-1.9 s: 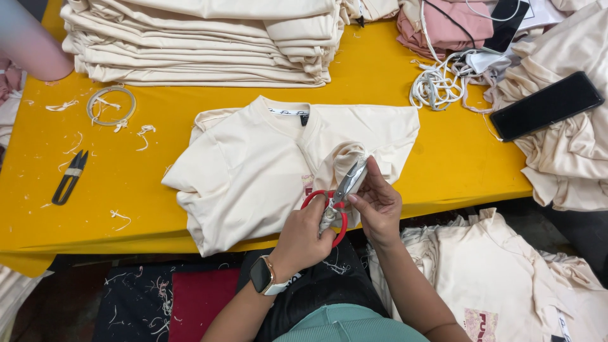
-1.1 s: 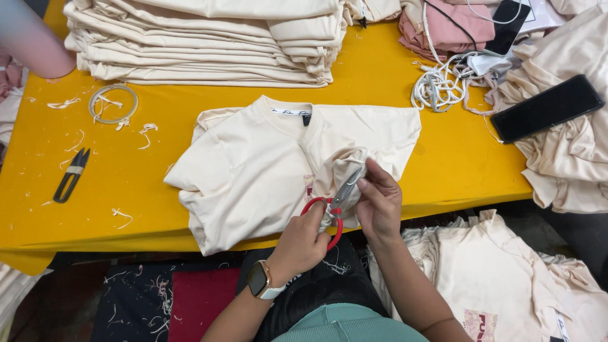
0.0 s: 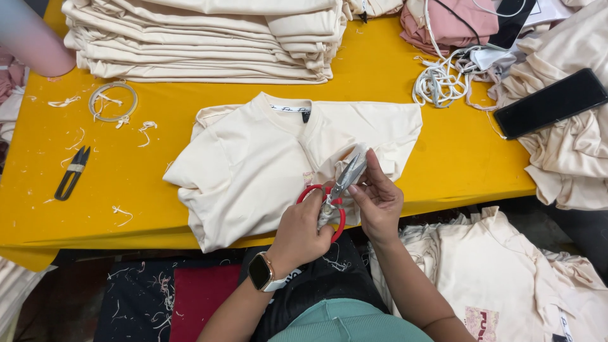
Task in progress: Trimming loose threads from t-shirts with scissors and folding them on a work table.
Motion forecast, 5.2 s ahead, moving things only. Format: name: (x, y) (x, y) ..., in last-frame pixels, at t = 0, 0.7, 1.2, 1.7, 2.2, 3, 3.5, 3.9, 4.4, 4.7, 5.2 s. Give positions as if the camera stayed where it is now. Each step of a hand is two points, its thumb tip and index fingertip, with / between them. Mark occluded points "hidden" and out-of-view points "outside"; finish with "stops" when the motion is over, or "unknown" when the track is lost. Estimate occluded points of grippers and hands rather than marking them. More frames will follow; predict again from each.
red-handled scissors: (335, 195) (310, 185) (337, 177) (307, 166) (320, 178) (291, 194) (295, 185) (314, 170) (313, 184) (283, 172) (105, 152)
cream FUBU t-shirt: (286, 163) (286, 163) (287, 163) (285, 163) (286, 162) (286, 162) (285, 160) (287, 162) (286, 165) (295, 160) (320, 163)
left hand: (325, 225)/(329, 199) (319, 209)/(323, 182) (346, 191)/(338, 176) (332, 183)/(323, 169) (336, 186)/(325, 177) (277, 208)/(281, 188) (283, 205)/(288, 186) (341, 194)/(327, 180) (339, 209)/(326, 194) (274, 195)/(271, 171) (146, 152)/(144, 142)
right hand: (349, 189)/(372, 153) (357, 185)/(372, 156) (343, 190)/(356, 161) (339, 192)/(355, 159) (339, 188)/(355, 159) (340, 192)/(357, 156) (336, 192)/(358, 149) (352, 188)/(381, 138) (401, 167)/(434, 119) (427, 158)/(436, 135) (401, 138)/(398, 124)

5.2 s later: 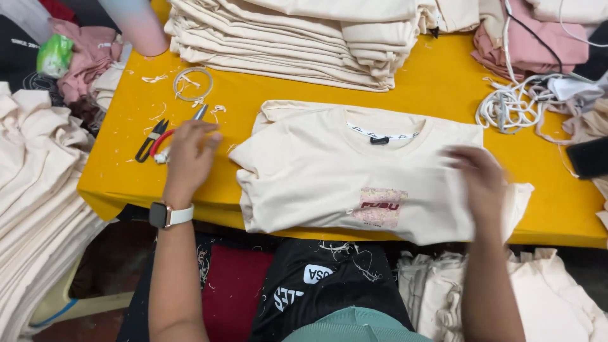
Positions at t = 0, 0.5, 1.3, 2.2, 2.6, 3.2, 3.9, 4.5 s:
cream FUBU t-shirt: (371, 176) (366, 174) (369, 163) (376, 170) (377, 169) (377, 171) (380, 168) (379, 173)
left hand: (218, 139)/(217, 131) (245, 159)/(250, 145) (235, 85)/(228, 82) (357, 130)/(364, 125) (354, 139)/(356, 138) (330, 212)/(330, 203) (303, 197)/(310, 170) (313, 208)/(314, 175)
right hand: (460, 165)/(460, 150) (361, 120)/(384, 67) (282, 149)/(311, 102) (376, 224)/(371, 223) (381, 181)/(375, 186) (401, 210)/(402, 201) (440, 200)/(430, 189) (427, 207)/(408, 193)

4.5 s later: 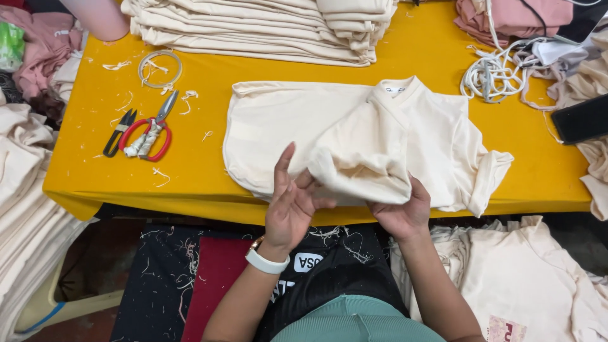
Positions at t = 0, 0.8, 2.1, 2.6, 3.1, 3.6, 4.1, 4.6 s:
red-handled scissors: (154, 127) (154, 127) (154, 127) (156, 117) (284, 153) (312, 130) (315, 128) (292, 142)
cream FUBU t-shirt: (361, 145) (358, 143) (374, 146) (374, 143) (378, 148) stops
left hand: (290, 184)/(290, 150) (277, 163)/(283, 162) (286, 182)/(297, 167) (155, 133)/(145, 131) (296, 173)/(290, 154) (323, 159)/(316, 137) (322, 156)/(316, 138) (296, 162)/(299, 143)
right hand: (411, 175)/(391, 163) (422, 171)/(389, 156) (389, 145)/(397, 120) (360, 176)/(361, 141) (337, 168)/(353, 131) (333, 170)/(347, 139) (332, 170)/(345, 137) (333, 168)/(347, 133)

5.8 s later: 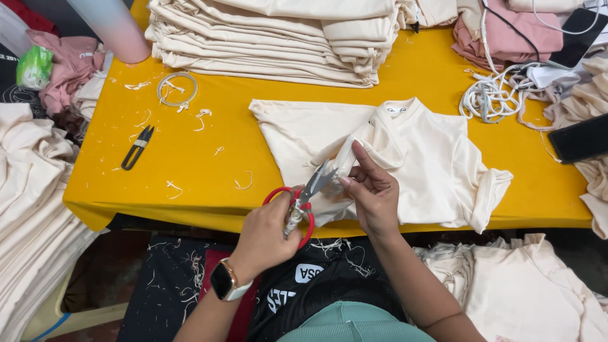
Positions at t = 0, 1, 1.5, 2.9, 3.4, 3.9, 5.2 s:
red-handled scissors: (301, 202) (308, 204) (311, 206) (316, 206) (319, 207) (322, 202) (323, 200)
left hand: (294, 233)/(295, 209) (299, 227)/(300, 197) (300, 232)/(302, 203) (308, 233)/(312, 208) (312, 235)/(316, 212) (315, 231)/(319, 206) (316, 229)/(319, 206)

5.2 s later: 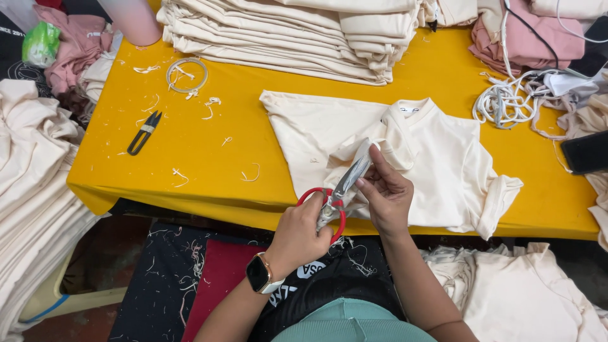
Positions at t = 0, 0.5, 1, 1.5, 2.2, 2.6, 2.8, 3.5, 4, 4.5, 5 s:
red-handled scissors: (335, 198) (335, 198) (325, 168) (319, 196) (327, 198) (317, 190) (335, 174) (328, 207) (340, 206) (341, 210) (348, 206)
left hand: (324, 227)/(328, 203) (325, 225)/(331, 202) (349, 191)/(335, 172) (343, 216)/(331, 203) (346, 215)/(337, 202) (335, 205)/(328, 195) (360, 195)/(343, 177) (319, 232)/(322, 217) (327, 231)/(330, 214) (328, 236)/(334, 214) (335, 233)/(341, 214)
right hand: (354, 182)/(375, 150) (351, 185)/(373, 151) (346, 195)/(390, 143) (420, 171)/(439, 123) (368, 180)/(388, 144) (361, 189)/(387, 142) (356, 195)/(400, 145) (364, 192)/(385, 156) (361, 192)/(385, 157) (372, 187)/(387, 162) (369, 188)/(390, 156)

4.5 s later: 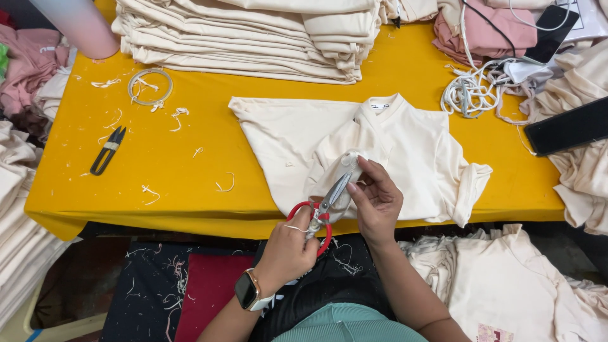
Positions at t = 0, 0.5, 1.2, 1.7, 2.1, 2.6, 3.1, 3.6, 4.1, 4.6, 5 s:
red-handled scissors: (321, 212) (328, 206) (329, 203) (329, 200) (328, 204) (315, 208) (269, 200) (327, 202) (333, 198) stops
cream FUBU t-shirt: (365, 157) (365, 157) (364, 157) (363, 157) (363, 158) (363, 157) (382, 140) (383, 148) stops
left hand: (310, 239)/(314, 216) (316, 235)/(321, 216) (321, 233)/(324, 210) (321, 230)/(324, 205) (319, 233)/(325, 208) (307, 235)/(312, 218) (276, 224)/(280, 195) (315, 226)/(323, 202) (321, 225)/(327, 201) (326, 224)/(332, 199) (326, 225)/(333, 202)
right hand: (349, 186)/(361, 161) (345, 187)/(363, 154) (347, 188)/(365, 155) (342, 191)/(362, 154) (352, 185)/(363, 160) (348, 191)/(366, 152) (409, 128)/(442, 64) (367, 176)/(399, 127) (358, 182)/(390, 136) (356, 184)/(384, 141) (367, 174)/(386, 141)

